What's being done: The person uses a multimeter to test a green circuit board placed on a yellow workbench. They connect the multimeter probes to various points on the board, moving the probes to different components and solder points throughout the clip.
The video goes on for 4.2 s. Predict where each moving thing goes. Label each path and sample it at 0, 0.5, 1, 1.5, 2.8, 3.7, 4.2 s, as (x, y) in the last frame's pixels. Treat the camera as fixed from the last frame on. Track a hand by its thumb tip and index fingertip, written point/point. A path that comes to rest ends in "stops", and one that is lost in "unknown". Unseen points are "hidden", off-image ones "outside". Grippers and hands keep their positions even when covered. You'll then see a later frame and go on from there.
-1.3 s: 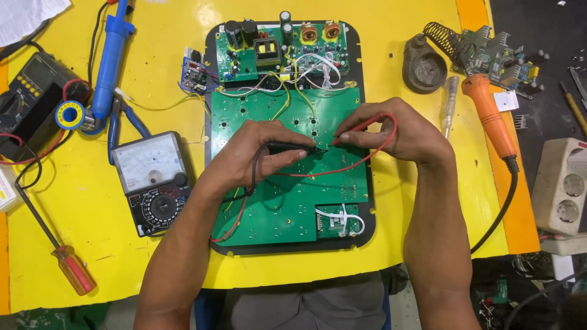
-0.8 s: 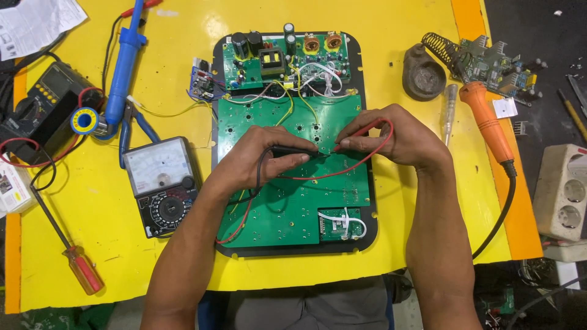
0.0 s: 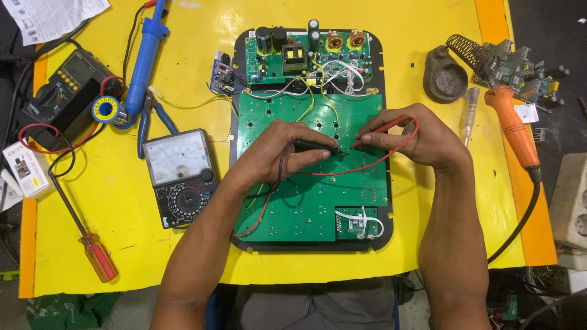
black multimeter probe with lead: (314, 146) (320, 147) (311, 138) (316, 135) (309, 135) (303, 132) (302, 133)
red multimeter probe with lead: (382, 129) (384, 130) (384, 119) (385, 119) (378, 125) (383, 123) (368, 128)
left hand: (330, 154)/(341, 145) (333, 157)/(342, 144) (328, 145)/(336, 132) (327, 140)/(337, 127) (323, 140)/(331, 129) (316, 136)/(324, 128) (314, 137)/(321, 133)
right hand: (358, 148)/(354, 139) (358, 143)/(357, 138) (362, 129)/(360, 124) (361, 131)/(359, 126) (358, 132)/(356, 129) (359, 129)/(357, 119) (345, 136)/(345, 130)

